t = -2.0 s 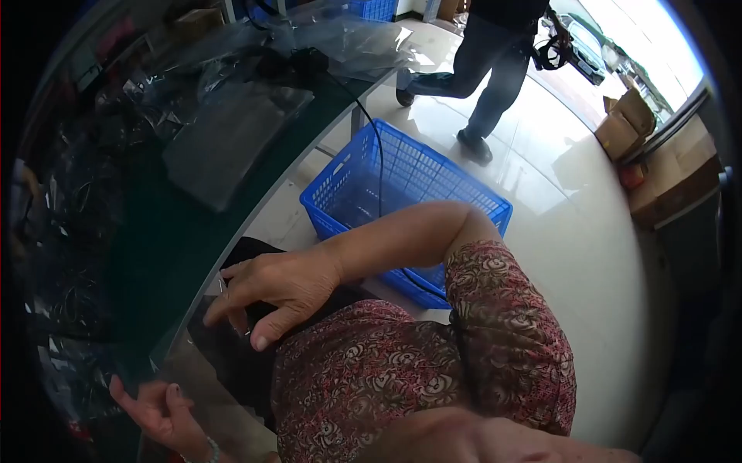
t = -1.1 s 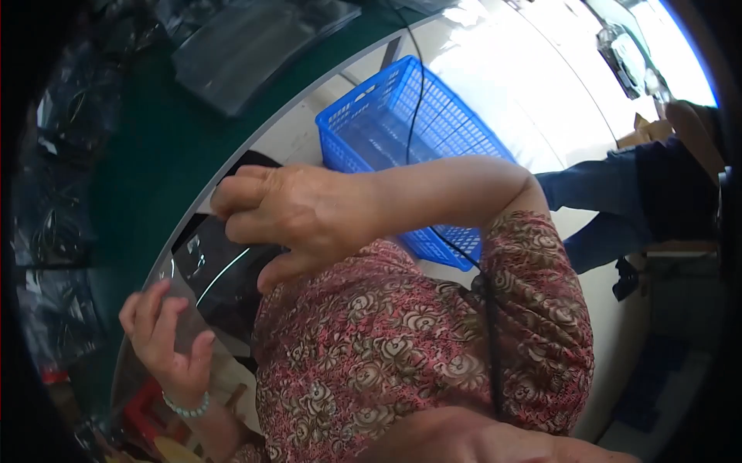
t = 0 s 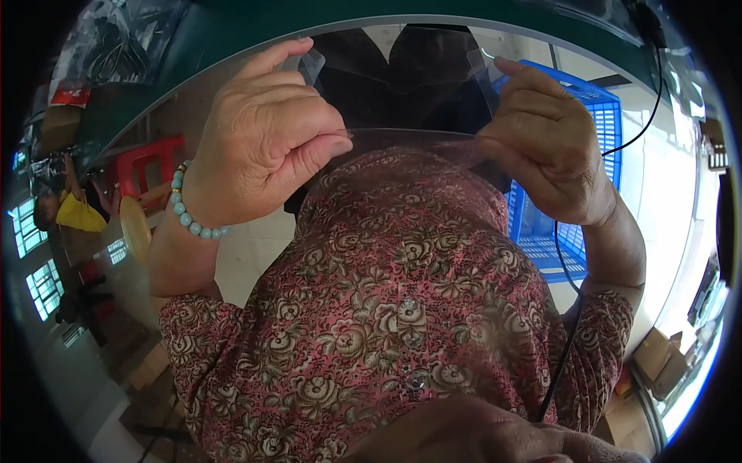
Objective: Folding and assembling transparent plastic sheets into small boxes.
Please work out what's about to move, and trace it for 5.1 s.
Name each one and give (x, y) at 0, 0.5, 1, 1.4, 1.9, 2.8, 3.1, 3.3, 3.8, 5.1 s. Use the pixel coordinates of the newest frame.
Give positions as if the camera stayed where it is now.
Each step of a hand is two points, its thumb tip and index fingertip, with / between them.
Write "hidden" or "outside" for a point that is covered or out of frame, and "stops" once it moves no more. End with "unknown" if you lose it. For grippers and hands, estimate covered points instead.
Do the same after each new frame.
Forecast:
clear plastic sheet box: (403, 110) (408, 130) (390, 129) (445, 190) (521, 193) (533, 227) (458, 195) (439, 173) (437, 181) (450, 179)
left hand: (344, 139)/(327, 135) (385, 209)/(352, 180) (373, 223)/(347, 205) (451, 224)/(420, 214) (491, 258)/(521, 182) (565, 271)/(568, 233) (483, 220)/(506, 216) (466, 178)/(493, 166) (474, 194)/(484, 187) (325, 211)/(448, 155)
right hand: (489, 149)/(490, 142) (494, 203)/(497, 163) (446, 78)/(415, 40) (516, 155)/(474, 129) (584, 113)/(573, 107) (562, 116)/(557, 107) (464, 109)/(463, 85) (451, 66)/(432, 70) (466, 90)/(470, 99) (506, 93)/(499, 112)

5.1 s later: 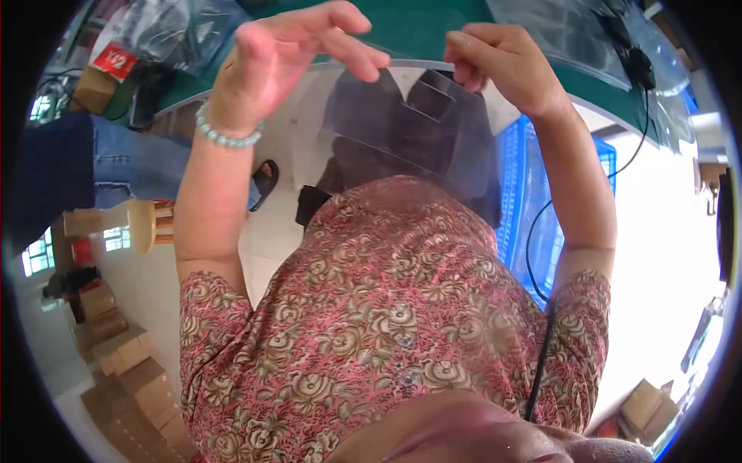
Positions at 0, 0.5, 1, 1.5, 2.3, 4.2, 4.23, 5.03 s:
clear plastic sheet box: (406, 133) (397, 121) (435, 95) (416, 122) (392, 127) (412, 145) (411, 145) (413, 173)
left hand: (240, 27)/(368, 40) (336, 55)/(340, 24) (297, 156)/(319, 146) (445, 67)/(453, 36) (417, 100)/(410, 80) (449, 94)/(455, 87) (447, 96)/(454, 89) (451, 132)/(460, 113)
right hand: (452, 38)/(455, 68) (433, 75)/(432, 48) (506, 23)/outside (478, 62)/outside (454, 83)/(450, 31) (491, 117)/(467, 96) (481, 102)/(466, 94) (463, 151)/(459, 102)

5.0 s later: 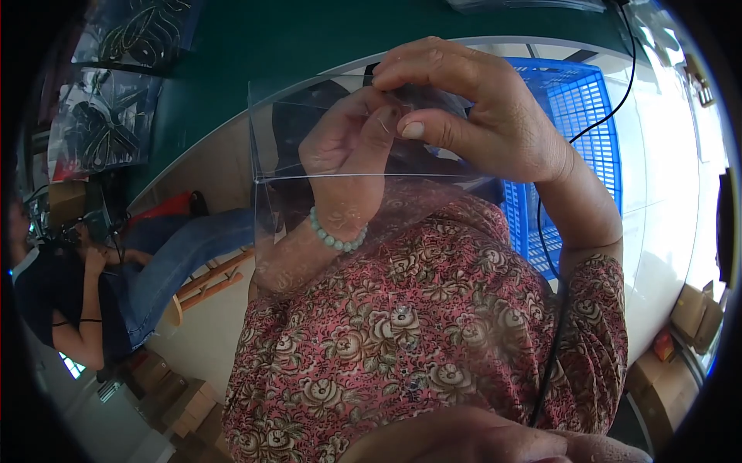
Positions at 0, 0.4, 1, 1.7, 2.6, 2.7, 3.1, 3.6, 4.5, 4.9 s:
clear plastic sheet box: (365, 174) (376, 162) (322, 177) (617, 218) (514, 234) (527, 215) (533, 235) (536, 246) (537, 240) (529, 240)
left hand: (387, 117)/(390, 92) (400, 107)/(397, 82) (367, 89)/(369, 72) (384, 66)/(406, 47) (396, 97)/(412, 91) (387, 98)/(402, 91) (393, 102)/(407, 97) (390, 110)/(404, 105) (380, 114)/(393, 110) (379, 115)/(393, 112)
right hand: (404, 135)/(382, 86) (408, 111)/(401, 89) (428, 177)/(409, 83) (668, 234)/(677, 222) (521, 277)/(517, 288) (535, 261)/(537, 277) (544, 242)/(553, 260) (559, 291)/(563, 291) (576, 280)/(580, 286) (578, 274)/(580, 278)

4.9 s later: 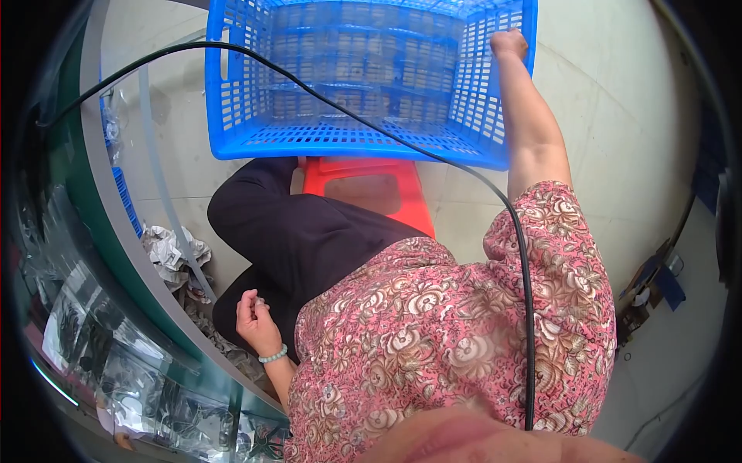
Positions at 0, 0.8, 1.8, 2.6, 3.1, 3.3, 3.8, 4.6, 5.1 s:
clear plastic sheet box: (429, 81) (426, 80) (451, 63) hidden hidden hidden hidden hidden hidden
clear plastic sheet box blank: hidden hidden hidden (109, 306) (109, 306) (116, 309) (122, 312) (128, 367) (204, 462)
left hand: (257, 300)/(254, 290) (268, 308)/(265, 296) (284, 377)/(270, 376) (220, 393)/(216, 389) (132, 319)/(130, 304) (129, 324)/(128, 314) (121, 330)/(128, 325) (122, 393)/(111, 386) outside
right hand: (499, 33)/(507, 28) (469, 38)/(468, 37) (478, 30)/(486, 34) (134, 314)/(116, 300) (118, 306)/(116, 300) (119, 313)/(119, 307) (121, 319)/(119, 311) unknown

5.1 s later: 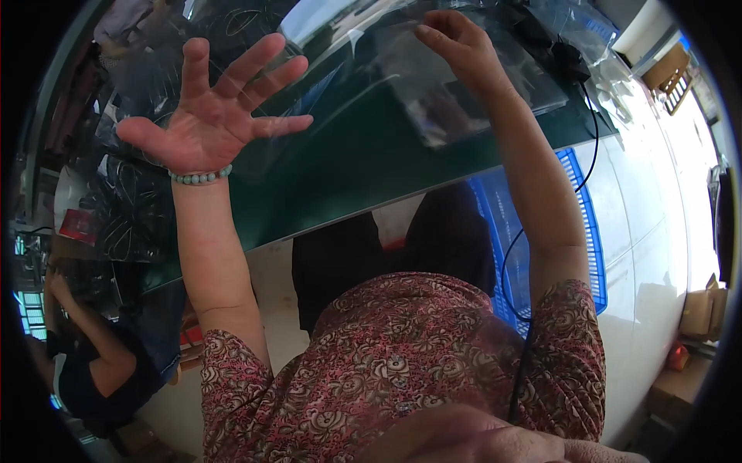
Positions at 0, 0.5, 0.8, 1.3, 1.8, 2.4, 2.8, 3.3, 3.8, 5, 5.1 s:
clear plastic sheet box blank: (325, 69) (312, 103) (335, 115) (313, 141) (323, 131) (300, 116) (295, 106) (294, 118) (307, 154) (308, 159) (301, 158)
left hand: (119, 134)/(202, 29) (311, 133)/(314, 89) (286, 127)/(290, 124) (262, 223)/(254, 213) (303, 157)/(299, 136) (297, 160)/(289, 137) (294, 155)/(284, 138) (287, 161)/(280, 153) (290, 195)/(291, 185) (339, 179)/(342, 150) (342, 184)/(343, 153)
right hand: (419, 28)/(422, 19) (381, 57)/(378, 56) (391, 96)/(384, 95) (383, 95)/(388, 111) (384, 86)/(386, 76) (367, 116)/(357, 101) (372, 115)/(362, 99) (377, 132)/(363, 119) (375, 160)/(366, 155) (391, 178)/(352, 174) (367, 166)/(330, 160)

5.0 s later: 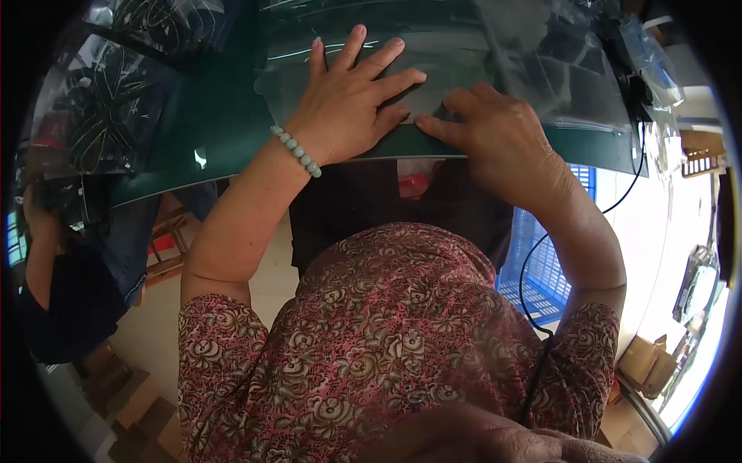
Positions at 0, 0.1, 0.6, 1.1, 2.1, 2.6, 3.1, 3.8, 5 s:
clear plastic sheet box blank: (377, 75) (372, 72) (360, 56) (372, 75) (336, 51) (312, 113) (354, 201) (439, 300) (428, 324)
left hand: (398, 110)/(413, 78) (401, 116)/(412, 82) (404, 125)/(423, 95) (330, 9)/outside (288, 84)/(276, 67) (224, 188)/(200, 167) (347, 257)/(272, 203) (400, 321)/(429, 295) (377, 337)/(372, 321)
right hand: (468, 134)/(425, 112) (451, 111)/(410, 87) (342, 8)/outside (319, 15)/outside (395, 3)/outside (461, 83)/(454, 78) (402, 231)/(403, 230) (499, 260)/(500, 266) (495, 296)/(504, 310)

